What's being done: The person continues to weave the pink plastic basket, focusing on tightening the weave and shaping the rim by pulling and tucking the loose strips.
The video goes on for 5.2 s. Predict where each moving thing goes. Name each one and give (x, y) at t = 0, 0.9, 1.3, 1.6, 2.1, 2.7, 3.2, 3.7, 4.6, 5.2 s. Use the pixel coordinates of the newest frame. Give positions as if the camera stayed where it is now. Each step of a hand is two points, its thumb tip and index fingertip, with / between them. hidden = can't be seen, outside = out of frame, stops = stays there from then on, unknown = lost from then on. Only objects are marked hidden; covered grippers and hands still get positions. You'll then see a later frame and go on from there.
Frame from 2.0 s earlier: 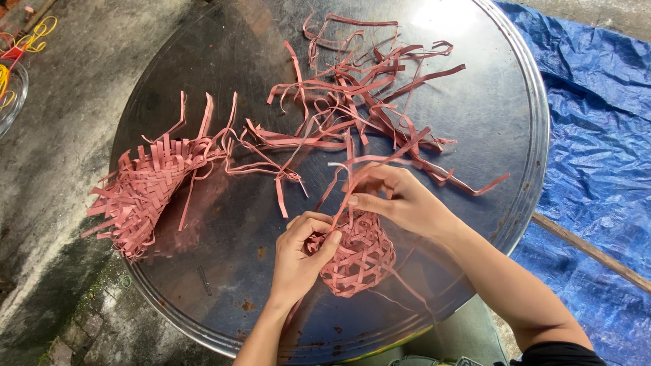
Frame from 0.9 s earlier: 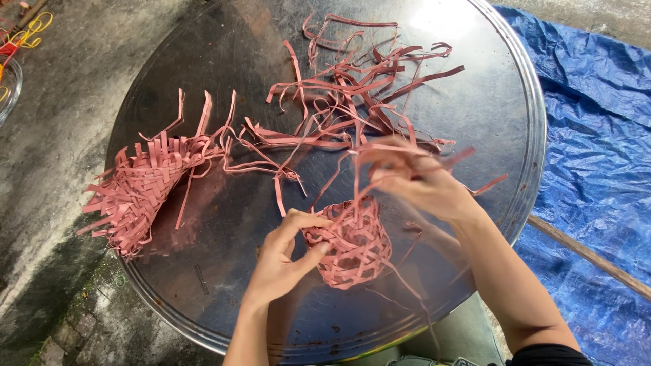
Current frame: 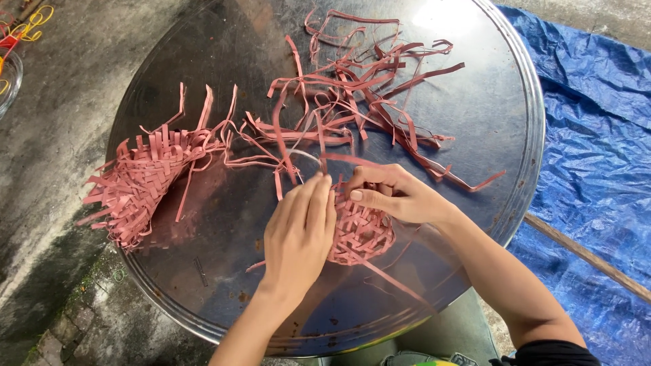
small pink open-weave basket: (354, 229) (359, 236) (358, 238) (352, 239) (347, 240) (368, 214) (362, 209) (358, 209) stops
left hand: (333, 191)/(332, 175) (352, 217)/(365, 201) (337, 209)/(372, 185) (330, 218)/(363, 188) (336, 216)/(345, 180) (318, 224)/(333, 201) (315, 212)/(337, 206) (324, 198)/(334, 195) (325, 217)/(330, 207) (316, 201)/(324, 200)
right hand: (350, 198)/(348, 206) (389, 164)/(389, 169) (404, 135)/(350, 174) (400, 130)/(359, 176) (356, 199)/(357, 164) (363, 213)/(362, 212) (356, 213)/(354, 210) (354, 213)/(352, 209) (354, 208)/(351, 205) (350, 206)/(347, 204)

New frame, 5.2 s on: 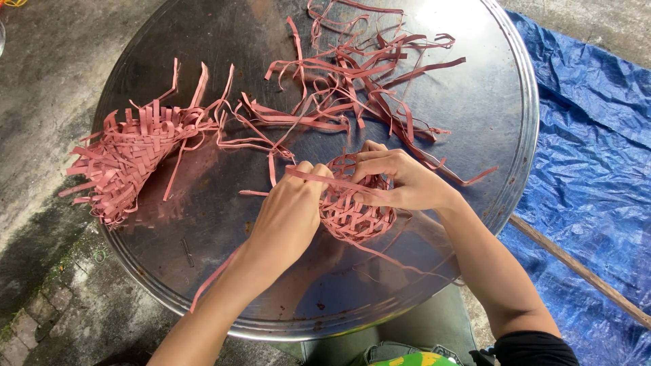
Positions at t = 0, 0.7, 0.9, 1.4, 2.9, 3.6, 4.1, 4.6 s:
left hand: (317, 192)/(326, 191) (318, 193)/(333, 195) (321, 193)/(331, 194) (319, 185)/(332, 184) (323, 197)/(332, 201) (319, 198)/(333, 194) (315, 195)/(329, 191) (334, 189)/(341, 180)
right hand: (353, 198)/(349, 196) (349, 200)/(348, 199) (348, 201)/(347, 199) (349, 198)/(344, 194) (344, 175)/(346, 184) (344, 172)/(349, 185) (337, 177)/(344, 184) (334, 170)/(340, 177)

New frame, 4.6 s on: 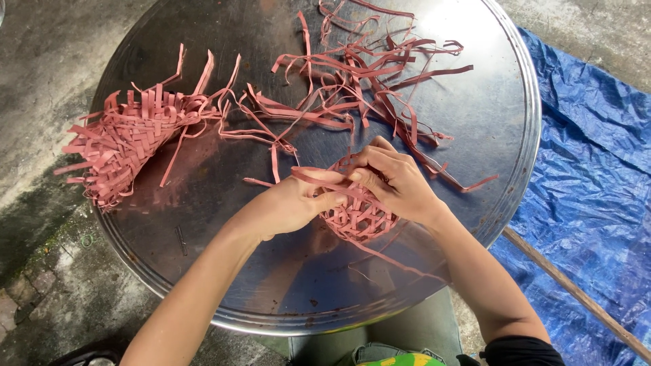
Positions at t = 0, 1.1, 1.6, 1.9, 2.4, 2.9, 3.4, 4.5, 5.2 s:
small pink open-weave basket: (357, 200) (339, 205) (329, 192) (321, 186) (331, 173) (341, 181) (345, 183) (356, 197) (364, 196)
left hand: (347, 192)/(353, 183) (330, 223)/(326, 152) (318, 221)/(331, 188) (304, 213)/(316, 196) (326, 210)/(331, 203) (328, 205)/(345, 189) (331, 208)/(342, 203) (350, 207)/(349, 204) (367, 214)/(362, 209)
right hand: (349, 173)/(353, 180) (340, 202)/(337, 200) (367, 229)/(363, 226) (357, 223)/(365, 200) (358, 225)/(360, 215) (374, 196)/(374, 196) (371, 179)/(373, 177) (377, 198)/(375, 201) (372, 206)/(370, 204)

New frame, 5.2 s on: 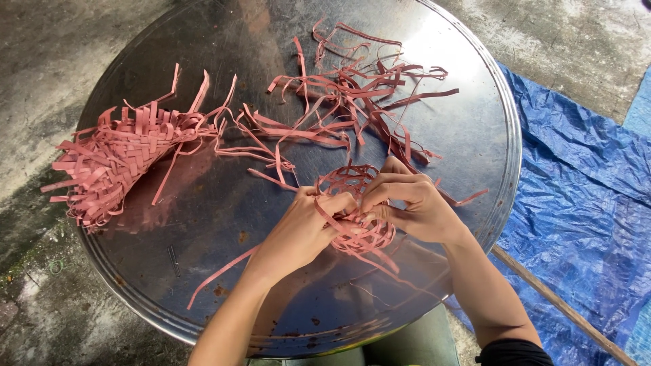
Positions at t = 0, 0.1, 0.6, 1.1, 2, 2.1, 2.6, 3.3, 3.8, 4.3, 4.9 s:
small pink open-weave basket: (353, 208) (355, 209) (358, 220) (354, 224) (351, 221) (351, 221) (353, 220) (351, 218) (350, 215) stops
left hand: (356, 226)/(351, 221) (355, 226)/(353, 221) (357, 230)/(353, 223) (347, 224)/(347, 220) (350, 236)/(348, 232) (351, 237)/(349, 232) (358, 237)/(350, 226) (351, 221)/(348, 205) (343, 221)/(352, 213) (324, 209)/(335, 207) (339, 221)/(345, 217)
right hand: (362, 218)/(360, 216) (360, 217)/(359, 216) (365, 222)/(363, 220) (365, 223)/(359, 220) (361, 231)/(350, 209) (362, 232)/(350, 209) (366, 226)/(349, 206) (367, 220)/(350, 205) (368, 217)/(355, 209) (371, 209)/(360, 202) (364, 207)/(353, 203)

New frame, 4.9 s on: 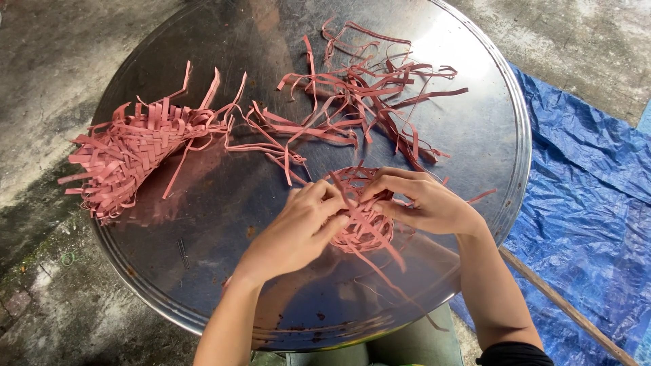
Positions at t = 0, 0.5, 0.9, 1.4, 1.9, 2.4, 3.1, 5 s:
small pink open-weave basket: (357, 210) (360, 209) (377, 181) (371, 214) (349, 193) (354, 192) (360, 194) (346, 188)
left hand: (346, 219)/(353, 214) (358, 210)/(356, 205) (355, 248)/(365, 230) (343, 208)/(346, 178) (334, 199)/(320, 182) (369, 207)/(348, 192) (314, 188)/(332, 165) unknown
right hand: (372, 205)/(361, 201) (376, 199)/(362, 193) (411, 163)/(419, 150) (402, 182)/(398, 152) (448, 129)/(447, 118) (379, 196)/(376, 167) (392, 180)/(386, 179) (371, 162)/(364, 158)

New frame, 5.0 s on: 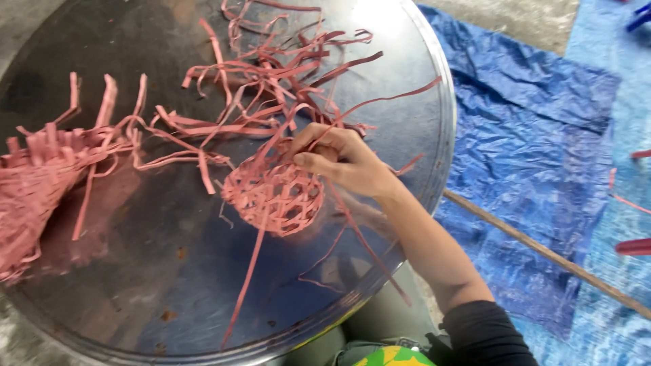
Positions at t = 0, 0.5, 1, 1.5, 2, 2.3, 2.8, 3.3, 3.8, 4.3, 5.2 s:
small pink open-weave basket: (275, 193) (251, 192) (266, 200) (271, 185) (275, 200) (283, 206) (273, 203) (278, 183) (289, 169) (301, 158) (288, 172)
right hand: (296, 159)/(288, 156) (276, 164)/(270, 161) (286, 157)/(284, 155) (299, 155)/(294, 157) (349, 195)/(331, 193) (366, 195)/(340, 184) (316, 214)/(278, 144) (306, 216)/(287, 132) (313, 183)/(305, 117) (333, 153)/(311, 113) (318, 177)/(310, 133)

